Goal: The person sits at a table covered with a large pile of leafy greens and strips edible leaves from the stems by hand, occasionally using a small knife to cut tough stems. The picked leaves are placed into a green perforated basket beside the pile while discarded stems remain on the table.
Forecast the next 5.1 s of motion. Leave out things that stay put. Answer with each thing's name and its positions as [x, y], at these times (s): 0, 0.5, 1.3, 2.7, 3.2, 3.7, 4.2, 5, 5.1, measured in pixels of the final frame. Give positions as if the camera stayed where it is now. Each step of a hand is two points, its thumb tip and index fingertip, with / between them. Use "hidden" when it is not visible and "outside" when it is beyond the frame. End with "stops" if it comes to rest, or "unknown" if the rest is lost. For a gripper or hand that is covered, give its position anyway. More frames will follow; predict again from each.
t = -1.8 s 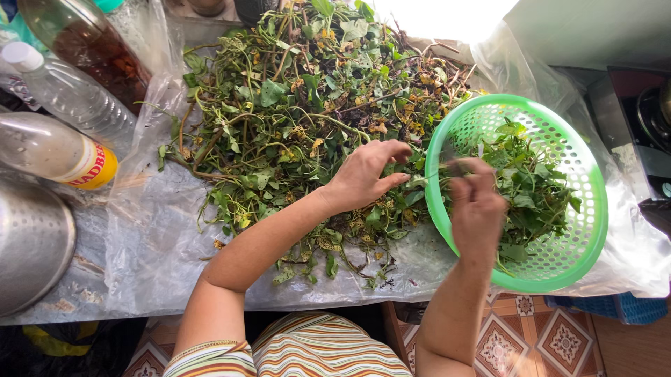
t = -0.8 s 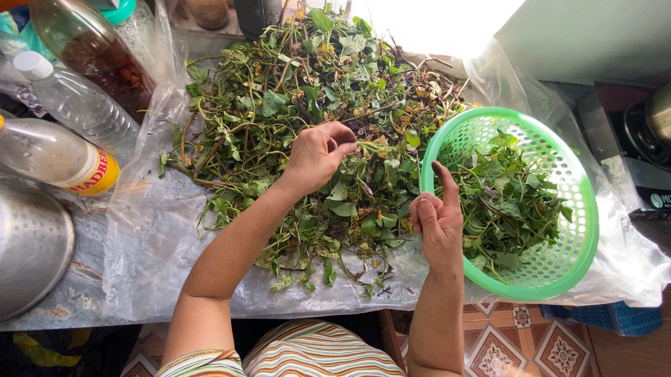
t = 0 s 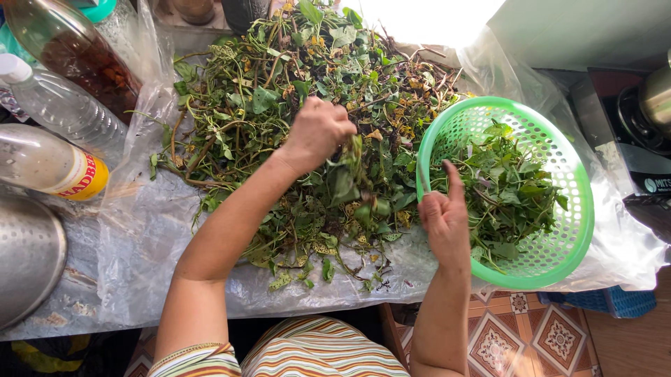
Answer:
small dark-handled knife: [426, 186] [389, 187] [391, 174] [474, 157] [367, 188] [410, 155] [478, 151] [407, 162] [425, 162]
leafy green vine sprig: [354, 168] [334, 148] [340, 102] [374, 176] [357, 192] [382, 172] [362, 175] [398, 173] [409, 177]
left hand: [350, 131]/[351, 134] [283, 136]/[293, 114] [307, 112]/[306, 102] [350, 177]/[351, 173] [356, 169]/[358, 159] [357, 181]/[363, 178] [344, 186]/[342, 177] [386, 189]/[384, 181] [389, 192]/[387, 187]
right hand: [427, 193]/[449, 162] [393, 196]/[399, 169] [395, 175]/[393, 159] [474, 156]/[511, 143] [376, 195]/[372, 173] [410, 164]/[425, 149] [480, 161]/[530, 157] [408, 175]/[420, 160] [425, 167]/[432, 159]

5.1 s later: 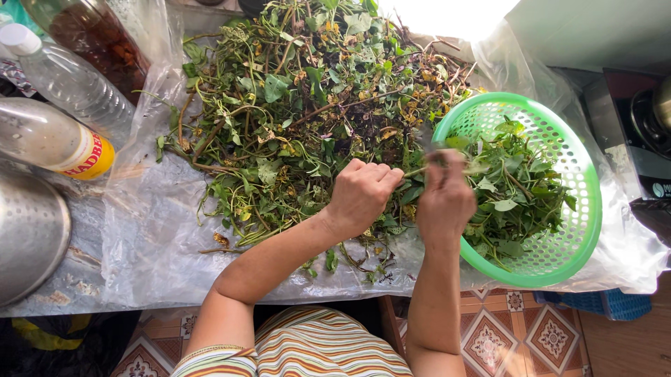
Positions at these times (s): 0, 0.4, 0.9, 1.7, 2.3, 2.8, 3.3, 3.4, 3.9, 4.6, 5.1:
small dark-handled knife: [434, 157] [404, 181] [446, 179] [392, 156] [407, 177] [410, 206] [389, 231] [392, 221] [391, 231] [444, 245] [459, 237]
leafy green vine sprig: [417, 171] [411, 186] hidden hidden hidden hidden hidden hidden hidden hidden hidden
left hand: [397, 185]/[395, 180] [401, 185]/[403, 177] [351, 170]/[354, 171] [363, 191]/[361, 186] [372, 197]/[366, 177] [349, 207]/[345, 200] [355, 233]/[343, 216] [361, 229]/[349, 216] [341, 186]/[337, 183] [404, 223]/[399, 203] [384, 173]/[383, 172]
right hand: [434, 162]/[441, 154] [415, 193]/[426, 169] [448, 189]/[471, 165] [405, 168]/[414, 157] [412, 191]/[413, 180] [411, 216]/[416, 191] [385, 238]/[394, 243] [390, 232]/[395, 236] [383, 249]/[400, 247] [430, 236]/[438, 244] [433, 228]/[437, 234]

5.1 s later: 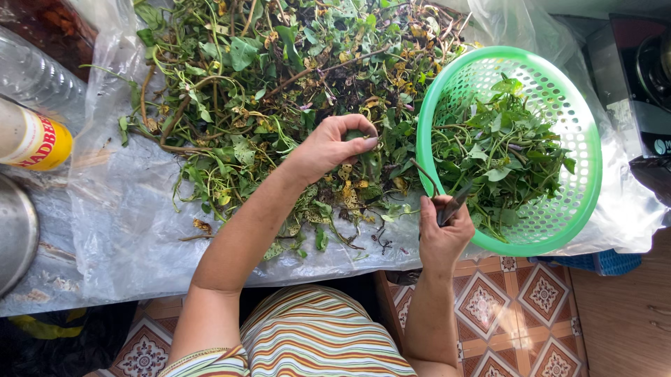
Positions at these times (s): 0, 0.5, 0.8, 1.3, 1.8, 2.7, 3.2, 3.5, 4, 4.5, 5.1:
small dark-handled knife: [453, 206] [578, 144] [457, 186] [415, 187] [418, 171] [456, 89] [365, 138] [485, 109] [382, 129] [368, 134] [347, 139]
thin curved stem: [426, 176] [520, 151] [459, 163] hidden hidden hidden hidden hidden hidden hidden hidden
thin leafy sprig: hidden hidden hidden hidden [375, 86] [376, 120] [345, 137] [359, 157] [352, 142] hidden hidden
left hand: [373, 144]/[373, 143] [487, 122]/[494, 95] [381, 160]/[377, 152] [340, 204]/[340, 203] [343, 102]/[343, 95] [347, 133]/[347, 126] [335, 135]/[341, 136] [352, 161]/[350, 160] [332, 152]/[330, 143] [203, 99]/[185, 80] [292, 121]/[294, 113]
right hand: [426, 198]/[431, 205] [538, 146]/[575, 145] [441, 185]/[450, 164] [397, 192]/[405, 174] [422, 182]/[426, 144] [451, 95]/[467, 81] [368, 147]/[352, 139] [478, 104]/[537, 96] [391, 144]/[397, 129] [374, 149]/[397, 110] [349, 154]/[354, 118]

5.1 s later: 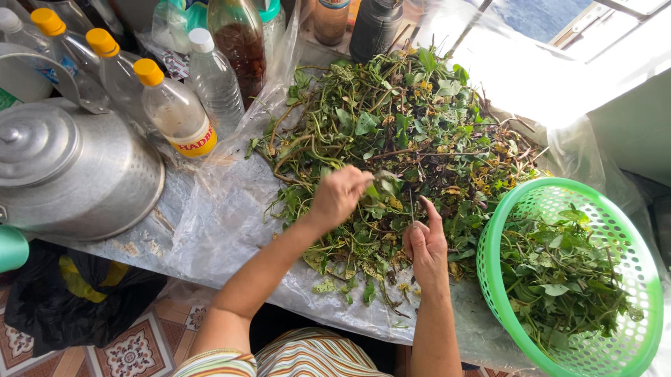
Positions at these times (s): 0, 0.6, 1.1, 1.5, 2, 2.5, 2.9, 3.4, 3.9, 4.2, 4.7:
small dark-handled knife: [413, 213] [501, 234] [388, 231] [568, 248] [505, 235] [521, 235] [455, 215] [570, 211] [418, 214] [434, 199] [490, 207]
thick brown vine stem: hidden [318, 171] [349, 192] [469, 197] [457, 207] [429, 150] [440, 162] [436, 191] [415, 199] [418, 205] [400, 205]
left hand: [371, 183]/[374, 176] [370, 237]/[374, 227] [401, 284]/[409, 275] [376, 193]/[379, 166] [426, 211]/[433, 170] [409, 170]/[414, 164] [413, 176]/[417, 170] [405, 202]/[404, 195] [403, 208]/[405, 198] [405, 212]/[405, 205] [390, 210]/[390, 204]
right hand: [413, 225]/[424, 197] [496, 236]/[518, 227] [374, 237]/[375, 233] [524, 241]/[529, 236] [473, 237]/[470, 229] [544, 240]/[508, 206] [473, 216]/[435, 208] [555, 220]/[576, 221] [425, 227]/[434, 201] [434, 213]/[454, 198] [485, 221]/[510, 214]

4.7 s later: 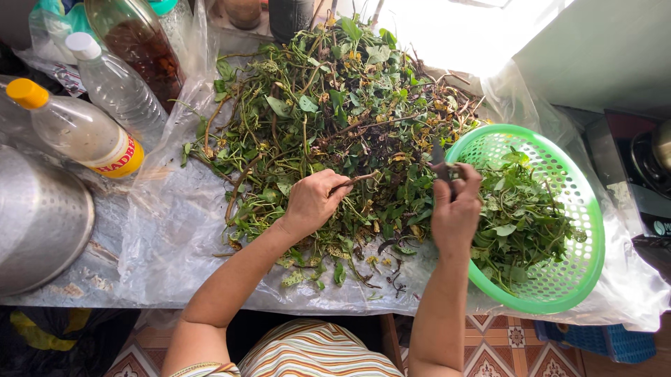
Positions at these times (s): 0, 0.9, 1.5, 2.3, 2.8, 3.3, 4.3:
small dark-handled knife: [440, 165] [363, 201] [373, 199] [392, 208] [424, 187] [401, 224] [412, 201]
thick brown vine stem: [354, 181] [346, 171] hidden hidden hidden hidden hidden
left hand: [347, 188]/[347, 183] [338, 181]/[341, 170] [465, 147]/[472, 109] [386, 202]/[385, 194] [393, 160]/[387, 155] [381, 184]/[376, 181] [360, 163]/[355, 159]
right hand: [438, 180]/[460, 168] [363, 212]/[387, 179] [372, 210]/[397, 180] [381, 210]/[408, 180] [428, 210]/[466, 180] [392, 241]/[398, 227] [393, 201]/[396, 199]

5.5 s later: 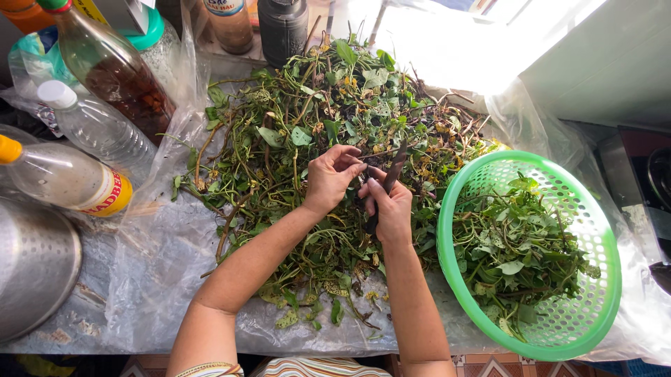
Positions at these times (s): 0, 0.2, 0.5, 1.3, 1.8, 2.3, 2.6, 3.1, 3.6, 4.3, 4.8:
small dark-handled knife: [391, 177] [388, 174] [407, 172] [399, 210] [403, 214] [411, 208] [383, 207] [395, 208] [405, 209] [389, 219] [396, 195]
curly green shoot: hidden hidden hidden hidden hidden hidden hidden [331, 226] [332, 222] [355, 199] [379, 208]
left hand: [363, 166]/[359, 154] [364, 159]/[363, 145] [353, 138]/[352, 127] [447, 81]/[459, 68] [381, 160]/[372, 145] [364, 136]/[366, 137] [352, 185]/[356, 187] [332, 187]/[337, 177] [325, 217]/[320, 212] [339, 191]/[338, 185] [365, 225]/[365, 214]
right hand: [371, 181]/[367, 169] [367, 178]/[366, 158] [387, 172]/[386, 153] [383, 217]/[380, 205] [386, 223]/[384, 210] [411, 217]/[417, 193] [380, 222]/[388, 190] [413, 167]/[398, 172] [404, 191]/[405, 166] [394, 227]/[389, 197] [399, 213]/[407, 195]

